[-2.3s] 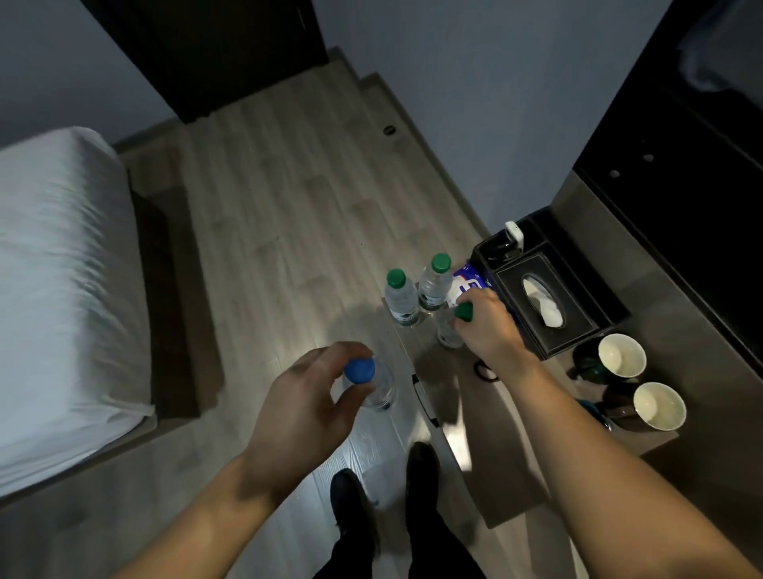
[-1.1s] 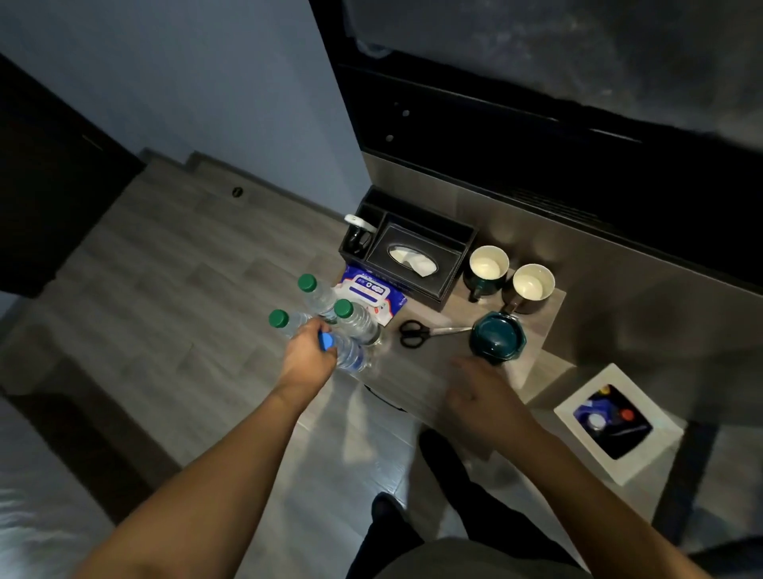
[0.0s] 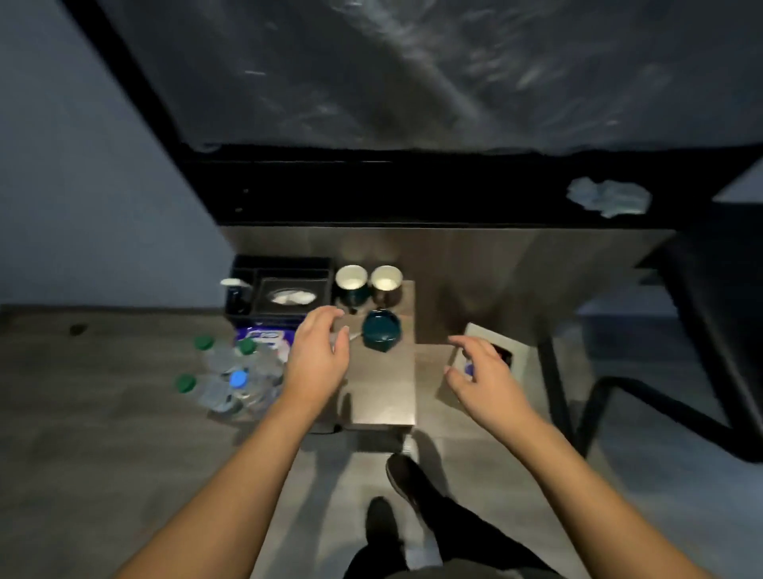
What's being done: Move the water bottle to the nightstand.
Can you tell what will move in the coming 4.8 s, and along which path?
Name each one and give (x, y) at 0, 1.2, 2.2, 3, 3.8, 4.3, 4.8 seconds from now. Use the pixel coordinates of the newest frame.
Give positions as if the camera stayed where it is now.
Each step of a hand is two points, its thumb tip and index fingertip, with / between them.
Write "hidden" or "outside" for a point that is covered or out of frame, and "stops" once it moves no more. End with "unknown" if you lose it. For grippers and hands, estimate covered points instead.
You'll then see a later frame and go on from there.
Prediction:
left hand: (343, 331)/(343, 319) outside outside outside outside unknown
right hand: (445, 366)/(445, 336) outside outside outside outside outside outside

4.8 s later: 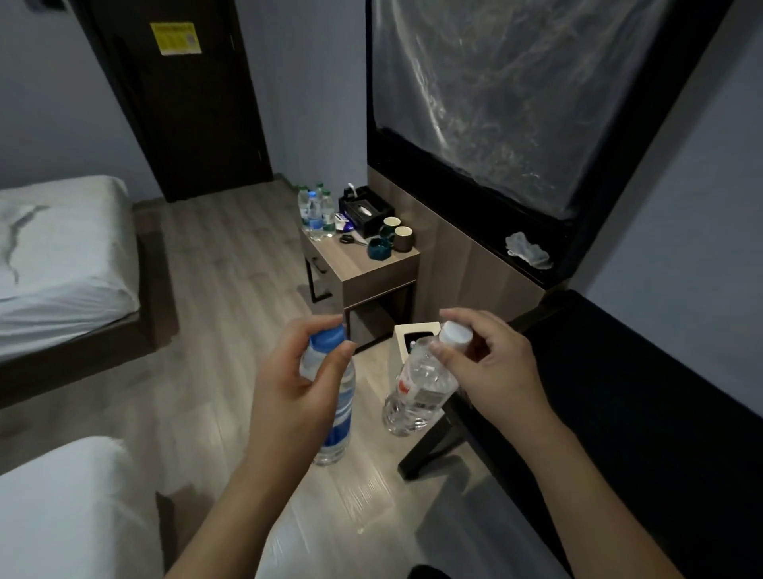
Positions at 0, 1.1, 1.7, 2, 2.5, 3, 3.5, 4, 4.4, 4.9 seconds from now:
blue-capped water bottle: (333, 400) (269, 180) (293, 185) (293, 186) (315, 207) (327, 220) stops
white-capped water bottle: (423, 382) (311, 197) (328, 213) (332, 221) (339, 215) stops
left hand: (348, 345)/(345, 323) (268, 153)/(268, 139) (293, 165)/(294, 158) (295, 164)/(297, 163) (315, 188)/(318, 184) (322, 204)/(329, 201) (312, 182)/(321, 182) (344, 186)/(352, 186) (386, 238)/(398, 243) (453, 442)/(479, 457)
right hand: (432, 347)/(436, 315) (306, 167)/(309, 156) (323, 195)/(325, 192) (329, 202)/(331, 202) (334, 198)/(339, 194) (339, 203)/(343, 200) (331, 181)/(342, 179) (343, 196)/(358, 192) (347, 272)/(369, 284) (394, 509)/(427, 552)

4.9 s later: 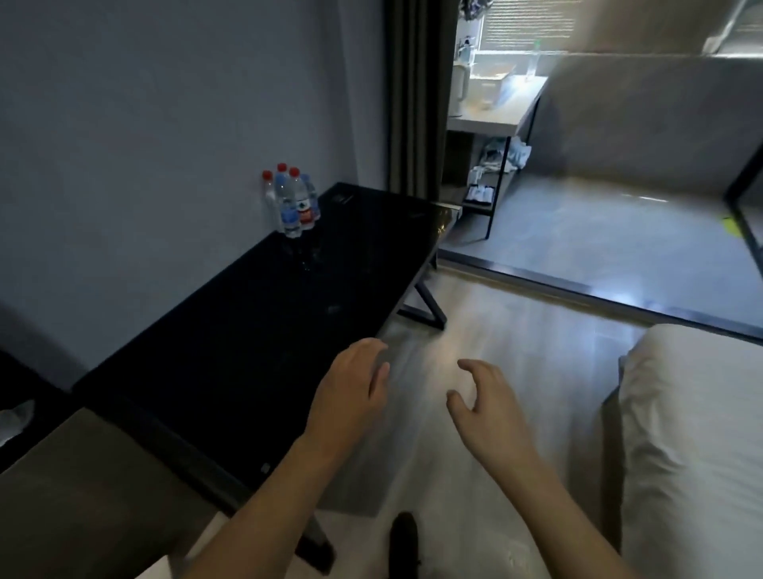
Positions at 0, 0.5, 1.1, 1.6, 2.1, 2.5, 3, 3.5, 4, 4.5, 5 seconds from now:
blue-capped water bottle: (288, 210) (288, 210) (288, 210) (288, 210) (289, 209) (307, 193) (398, 207) (436, 283) (345, 512) outside hidden
red-capped bottle without a label: (272, 195) (272, 195) (272, 195) (272, 195) (273, 196) (307, 155) (384, 175) (399, 235) (309, 413) outside hidden
left hand: (385, 365)/(384, 345) (499, 209)/(501, 203) (402, 183)/(397, 181) (296, 177)/(289, 172) (290, 186)/(280, 184) (305, 155)/(294, 156) (389, 152)/(384, 158) (434, 214)/(432, 205) (333, 435)/(300, 476) unknown
right hand: (451, 395)/(457, 362) (528, 240)/(536, 227) (434, 174)/(429, 166) (326, 161)/(315, 158) (267, 183)/(262, 183) (298, 140)/(294, 138) (372, 162)/(358, 163) (383, 229)/(365, 225) (278, 432)/(250, 432) outside unknown

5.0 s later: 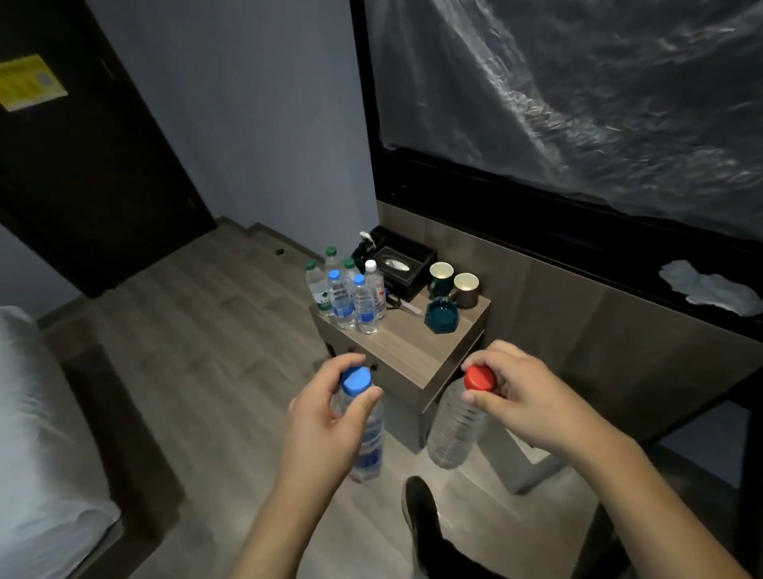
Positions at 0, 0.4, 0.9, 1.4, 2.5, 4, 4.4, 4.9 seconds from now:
blue-capped water bottle: (364, 427) (365, 333) (349, 321) (364, 324) hidden hidden hidden hidden
red-capped bottle without a label: (459, 419) (408, 306) (390, 302) stops
left hand: (376, 391)/(373, 363) (372, 295)/(370, 274) (345, 279)/(342, 264) (358, 289)/(362, 278) (394, 242)/(400, 239) unknown
right hand: (457, 395)/(456, 369) (403, 293)/(404, 281) (385, 286)/(386, 278) (409, 294)/(424, 287) (429, 262)/(444, 254) unknown

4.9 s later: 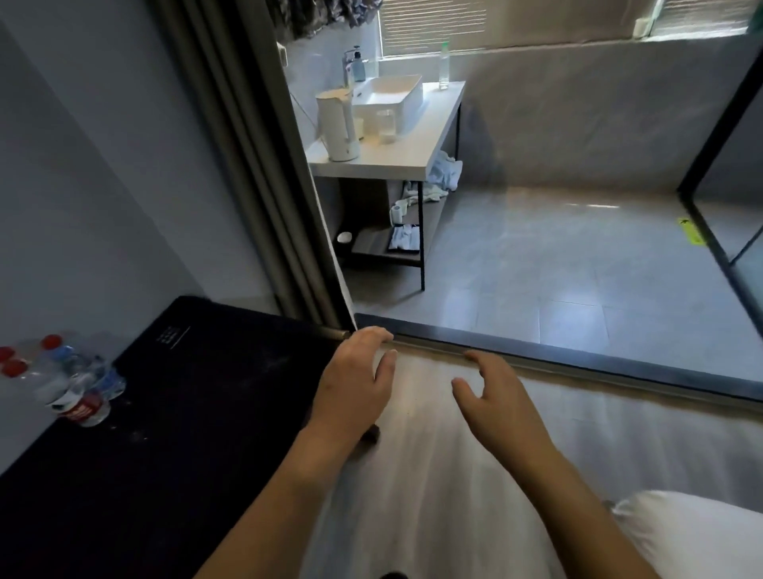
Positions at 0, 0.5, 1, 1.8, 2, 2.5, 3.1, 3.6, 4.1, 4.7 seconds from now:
red-capped bottle with red label: (62, 394) (62, 394) (62, 394) (48, 388) (48, 396) outside outside hidden hidden hidden
red-capped bottle with red label: (11, 358) (11, 358) (11, 358) (25, 368) (29, 376) outside (19, 551) outside hidden hidden
left hand: (390, 351)/(391, 337) (322, 257)/(323, 253) (182, 322)/(173, 321) (25, 365)/(11, 370) (23, 376)/(1, 380) outside outside unknown
right hand: (454, 376)/(463, 346) (364, 264)/(364, 248) (221, 285)/(209, 278) (3, 359)/outside (2, 369)/outside outside outside unknown

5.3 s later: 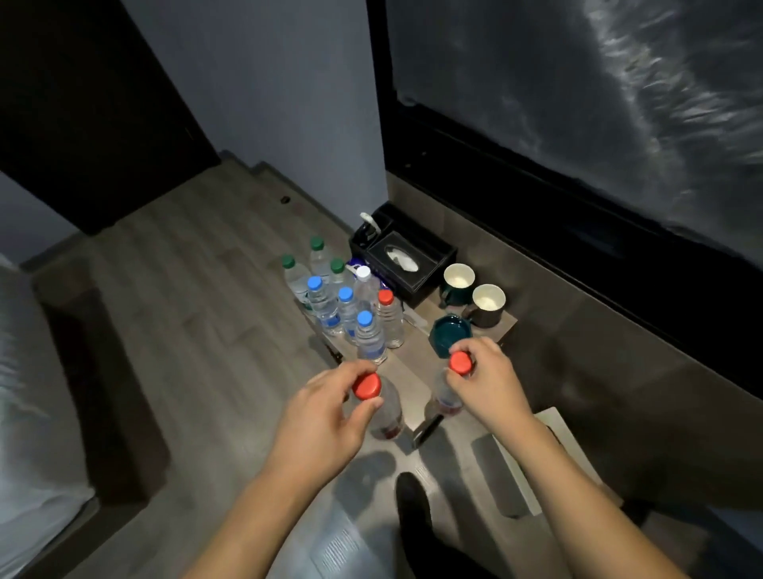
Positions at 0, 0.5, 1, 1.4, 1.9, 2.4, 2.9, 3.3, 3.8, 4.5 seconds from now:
red-capped bottle with red label: (380, 407) (345, 339) (412, 343) (415, 353) (396, 373) hidden hidden hidden hidden hidden
red-capped bottle with red label: (452, 386) (415, 325) (426, 324) (426, 324) (426, 324) hidden hidden hidden hidden hidden
left hand: (380, 401)/(376, 369) (343, 339)/(343, 317) (400, 337)/(402, 322) (402, 345)/(409, 340) (422, 323)/(430, 300) outside unknown
right hand: (448, 375)/(448, 358) (409, 323)/(410, 315) (463, 346)/(481, 317) (484, 379)/(499, 353) (480, 369)/(504, 336) outside unknown

